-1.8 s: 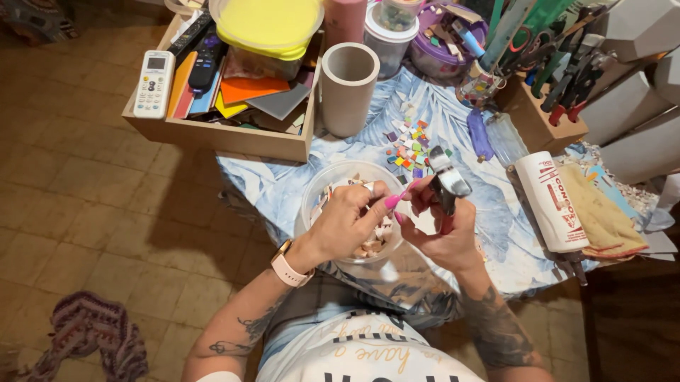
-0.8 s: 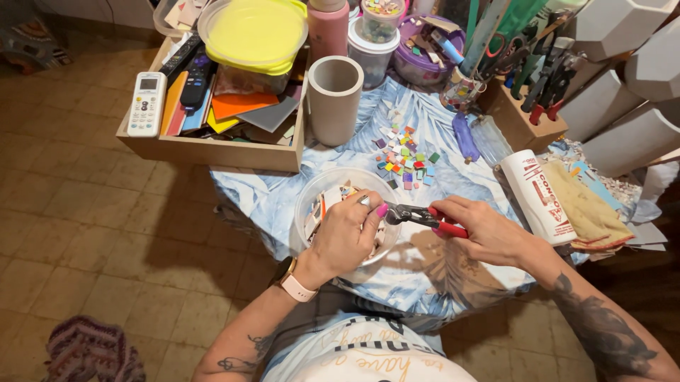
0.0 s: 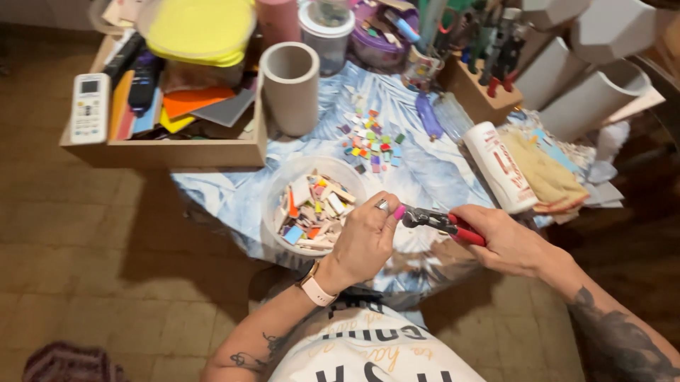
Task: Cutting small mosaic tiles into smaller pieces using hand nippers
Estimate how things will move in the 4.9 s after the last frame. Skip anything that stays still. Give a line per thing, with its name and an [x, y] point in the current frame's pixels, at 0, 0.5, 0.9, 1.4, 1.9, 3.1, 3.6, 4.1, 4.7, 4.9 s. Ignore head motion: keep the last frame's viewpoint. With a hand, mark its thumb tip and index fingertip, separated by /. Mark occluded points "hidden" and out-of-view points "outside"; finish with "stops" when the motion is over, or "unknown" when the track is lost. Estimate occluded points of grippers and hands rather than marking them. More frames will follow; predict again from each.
red-handled tile nippers: [440, 222] [471, 233] [469, 232] [469, 236] [467, 232] [465, 234] [475, 221] [483, 229] [522, 245] [542, 258]
left hand: [399, 207]/[396, 222] [435, 213]/[430, 230] [435, 213]/[429, 229] [435, 217]/[431, 231] [432, 211]/[428, 226] [431, 211]/[427, 226] [420, 218]/[425, 236] [431, 205]/[408, 210] [435, 212]/[426, 181] [432, 289]/[417, 232]
right hand: [461, 242]/[448, 221] [493, 259]/[478, 232] [492, 257]/[473, 231] [491, 262]/[479, 241] [493, 257]/[474, 236] [482, 258]/[469, 234] [477, 250]/[468, 234] [468, 248]/[455, 245] [502, 258]/[484, 250] [517, 267]/[498, 255]

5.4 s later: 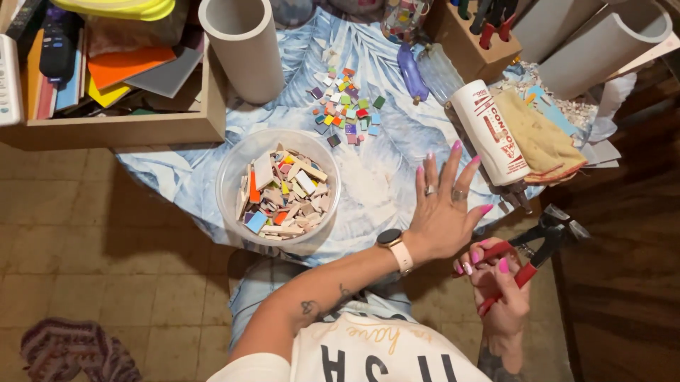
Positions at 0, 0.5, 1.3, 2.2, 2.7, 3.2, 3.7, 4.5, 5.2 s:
red-handled tile nippers: [531, 250] [523, 244] [457, 210] [511, 232] [495, 229] [488, 224] [477, 218] [442, 199] [438, 197]
white rectangular tile piece: [305, 183] [305, 183] [305, 183] [305, 183] [305, 183] [305, 183] [305, 183] [314, 177] [324, 171]
left hand: [485, 209]/[475, 159] [405, 179]/[429, 167] [375, 197]/[389, 176] [427, 209]/[421, 189] [422, 210]/[415, 196] [387, 238]/[377, 240] [249, 170]/[241, 161] [313, 196]/[312, 174] [341, 172]/[353, 158]
right hand: [501, 263]/[482, 248] [487, 260]/[474, 246] [426, 234]/[415, 222] [467, 247]/[461, 230] [459, 243]/[456, 224] [452, 242]/[448, 221] [439, 239]/[434, 219] [405, 224]/[401, 210] [398, 221]/[397, 209]

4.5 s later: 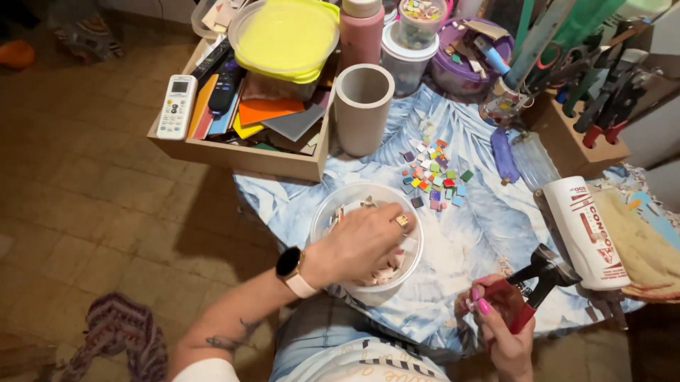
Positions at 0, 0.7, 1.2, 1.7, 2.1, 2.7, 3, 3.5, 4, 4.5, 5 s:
red-handled tile nippers: [529, 286] [527, 284] [517, 283] [514, 284] [543, 292] [540, 294] [540, 297] [536, 299] [535, 290] [539, 292] [535, 296]
white rectangular tile piece: [400, 233] [417, 232] [410, 229] [421, 230] [469, 272] [489, 281] [489, 282] [489, 280] [489, 271] stops
left hand: [397, 251]/[402, 231] [440, 238]/[451, 227] [429, 257]/[439, 217] [426, 241]/[441, 221] [478, 281]/[460, 271] [491, 283]/[492, 276] [494, 284]/[496, 278] [493, 281]/[495, 276] [494, 269]/[496, 267] [489, 269]/[494, 263] [498, 273]/[496, 274]
right hand: [484, 302]/[481, 287] [478, 297]/[479, 285] [474, 296]/[473, 283] [472, 297]/[471, 281] [531, 317]/[526, 295] [565, 331]/[547, 291] [565, 331]/[548, 297] [559, 329]/[545, 300] [558, 319]/[555, 302] [565, 326]/[552, 297] [563, 328]/[546, 290]

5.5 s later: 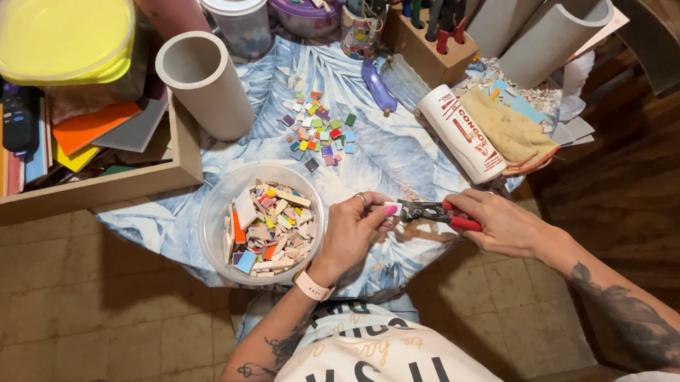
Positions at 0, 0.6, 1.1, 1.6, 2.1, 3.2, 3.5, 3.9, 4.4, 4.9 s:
left hand: [391, 209]/[393, 206] [391, 212]/[392, 209] [391, 210]/[393, 206] [391, 211]/[393, 207] [391, 214]/[393, 209] [395, 204]/[392, 195] [386, 201]/[381, 188] [387, 203]/[385, 193] stops
right hand: [465, 233]/[441, 204] [463, 235]/[442, 209] [464, 236]/[444, 212] [463, 234]/[442, 208] [463, 236]/[449, 218] [464, 230]/[451, 208] [464, 236]/[447, 212] [459, 237]/[442, 211] stops

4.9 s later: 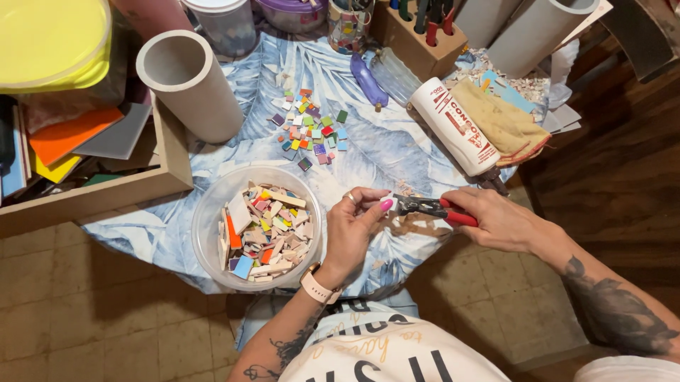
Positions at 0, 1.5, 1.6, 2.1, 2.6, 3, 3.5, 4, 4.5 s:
red-handled tile nippers: [432, 208] [433, 211] [432, 211] [459, 191] [472, 172] [457, 170] [444, 178] [459, 173] [464, 170]
white rectangular tile piece: [388, 202] [388, 204] [388, 204] [390, 201] [384, 200] [401, 250] [372, 181] [352, 134] [352, 134]
left hand: [388, 199]/[385, 190] [388, 203]/[385, 195] [387, 201]/[385, 194] [387, 200]/[384, 192] [387, 214]/[380, 186] [399, 261]/[409, 237] [361, 141]/[370, 129] [279, 133]/[256, 74] [226, 231]/[224, 213]
right hand: [455, 228]/[439, 205] [462, 229]/[447, 216] [461, 231]/[447, 217] [448, 213]/[444, 201] [448, 193]/[439, 184] [436, 195]/[431, 183] [430, 196]/[427, 187] [436, 195]/[434, 185] [434, 191]/[435, 183]

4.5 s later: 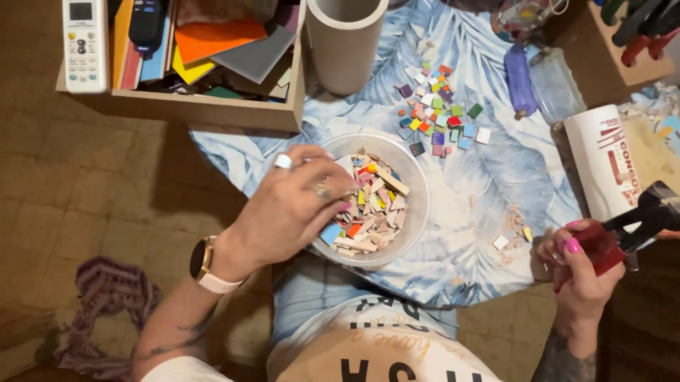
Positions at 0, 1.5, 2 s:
red-handled tile nippers: [622, 233] [570, 226] [570, 230]
left hand: [351, 204]/[355, 185] [356, 218]/[352, 221] [349, 244]/[351, 238]
right hand: [566, 240]/[570, 230] [537, 245]/[539, 226] [537, 247]/[540, 231]

